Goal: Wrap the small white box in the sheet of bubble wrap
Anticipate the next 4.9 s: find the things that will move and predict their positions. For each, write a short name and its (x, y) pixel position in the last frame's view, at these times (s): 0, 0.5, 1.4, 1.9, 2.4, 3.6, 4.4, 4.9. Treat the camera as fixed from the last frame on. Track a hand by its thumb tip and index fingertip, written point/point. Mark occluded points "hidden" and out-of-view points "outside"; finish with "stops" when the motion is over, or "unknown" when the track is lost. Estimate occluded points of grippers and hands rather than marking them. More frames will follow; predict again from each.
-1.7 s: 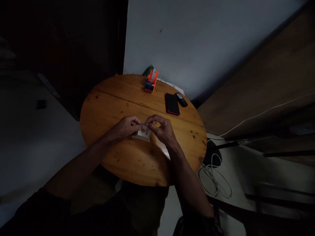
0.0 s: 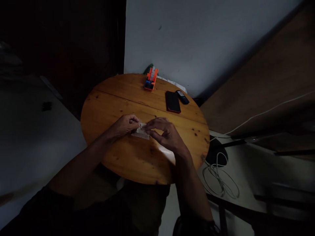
sheet of bubble wrap: (141, 132) (140, 133) (142, 129) (142, 129) (142, 129) (142, 128) (145, 120) (145, 124)
left hand: (141, 126)/(139, 125) (142, 126)/(140, 124) (130, 113)/(129, 112) (132, 117)/(132, 116) (135, 120)/(135, 120) (144, 119)/(146, 118) (139, 118)/(139, 109) (142, 122)/(139, 113)
right hand: (147, 130)/(144, 132) (145, 130)/(142, 132) (152, 124)/(156, 121) (156, 117)/(156, 119) (149, 118)/(143, 122) (146, 121)/(151, 119) (161, 113)/(160, 117) (159, 116)/(158, 115)

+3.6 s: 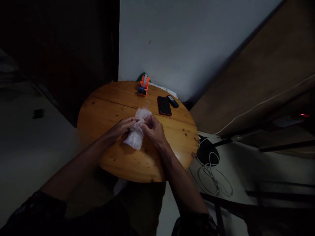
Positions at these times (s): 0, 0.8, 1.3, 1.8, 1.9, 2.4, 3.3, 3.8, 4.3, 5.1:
small white box: (135, 136) (136, 133) (137, 133) (136, 133) (134, 132) (136, 130) (136, 130) (136, 130) (136, 130) (174, 130)
sheet of bubble wrap: (137, 130) (139, 123) (140, 126) (139, 120) (139, 121) (138, 122) (131, 125) (135, 125) (136, 130) (137, 130)
left hand: (139, 121)/(140, 121) (134, 120)/(134, 113) (137, 125)/(134, 117) (122, 115)/(121, 116) (121, 114)/(119, 115) (125, 116)/(123, 109) (121, 168)/(135, 160) (127, 139)/(133, 127) (130, 151)/(137, 125) (135, 147)/(137, 130)
right hand: (140, 123)/(145, 121) (154, 116)/(153, 119) (152, 118)/(151, 118) (160, 116)/(158, 122) (160, 116)/(159, 122) (156, 117)/(157, 116) (155, 120)/(156, 114) (155, 120)/(156, 114) (147, 124)/(146, 117) (174, 131)/(181, 122)

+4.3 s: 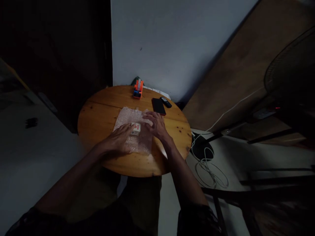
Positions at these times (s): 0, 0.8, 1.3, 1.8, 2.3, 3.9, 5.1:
small white box: (135, 128) (169, 127) (169, 127) (169, 127) (169, 127) (144, 121) (137, 127)
left hand: (130, 150)/(135, 125) (135, 146)/(135, 130) (134, 150)/(135, 132) unknown
right hand: (144, 124)/(142, 118) (169, 128)/(174, 120) (138, 117)/(137, 113) (126, 120)/(129, 121) (148, 138)/(148, 126) (145, 122)/(146, 123) (138, 133)/(138, 125)

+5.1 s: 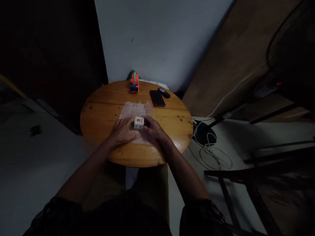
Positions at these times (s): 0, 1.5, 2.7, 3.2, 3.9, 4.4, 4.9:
sheet of bubble wrap: (136, 123) (140, 116) (139, 116) (139, 117) (138, 118) (138, 118) (136, 118)
left hand: (136, 134)/(135, 116) (132, 117)/(132, 118) (139, 120)/(136, 119) (136, 121)/(136, 121) (137, 121)/(137, 118) (140, 121)/(140, 119) (129, 121)/(131, 115)
right hand: (141, 128)/(139, 119) (149, 122)/(146, 116) (145, 120)/(147, 122) (144, 121)/(146, 123) (144, 121)/(146, 122) (148, 120)/(145, 119) (137, 127)/(136, 123)

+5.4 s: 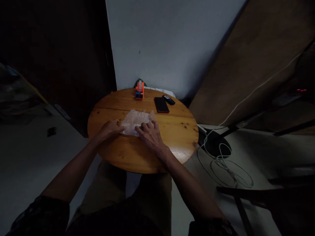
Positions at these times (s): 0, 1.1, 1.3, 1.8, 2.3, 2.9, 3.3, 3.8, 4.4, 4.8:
small white box: (138, 129) (144, 132) (142, 131) (141, 131) (141, 132) (139, 132) (138, 130) (138, 132) stops
sheet of bubble wrap: (136, 123) (146, 126) (146, 126) (145, 126) (145, 126) (140, 124) (140, 124) (139, 124) stops
left hand: (125, 128)/(121, 126) (140, 131)/(140, 131) (140, 131)/(142, 128) (142, 132)/(143, 129) (143, 132)/(145, 130) (143, 132)/(145, 129) (140, 133)/(143, 124) (141, 130)/(139, 130) (140, 131)/(145, 126) (141, 131)/(144, 127)
right hand: (140, 132)/(136, 129) (155, 133)/(161, 126) (152, 131)/(162, 124) (151, 131)/(159, 124) (151, 129)/(154, 122) (143, 126)/(145, 121) (143, 132)/(143, 120) (143, 135)/(143, 118) (147, 128)/(144, 120) (145, 120)/(149, 119)

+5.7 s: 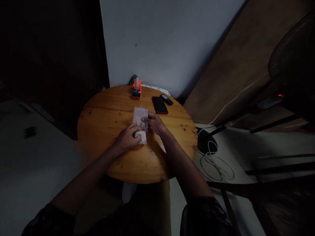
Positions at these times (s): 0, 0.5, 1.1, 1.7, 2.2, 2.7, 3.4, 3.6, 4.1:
sheet of bubble wrap: (140, 125) (140, 131) (138, 140) (140, 134) (140, 132) (139, 135) (138, 135) (137, 136) (135, 135)
left hand: (139, 135)/(143, 130) (138, 134)/(133, 123) (136, 144)/(141, 133) (138, 139)/(142, 130) (139, 135)/(141, 128) (138, 131)/(139, 130) (136, 128)/(137, 130) stops
right hand: (141, 120)/(145, 119) (144, 132)/(144, 131) (142, 147)/(139, 140) (143, 131)/(142, 132) (141, 120)/(143, 123) (141, 126)/(142, 128) (140, 131)/(135, 131) (140, 133)/(136, 132) (141, 137)/(135, 133)

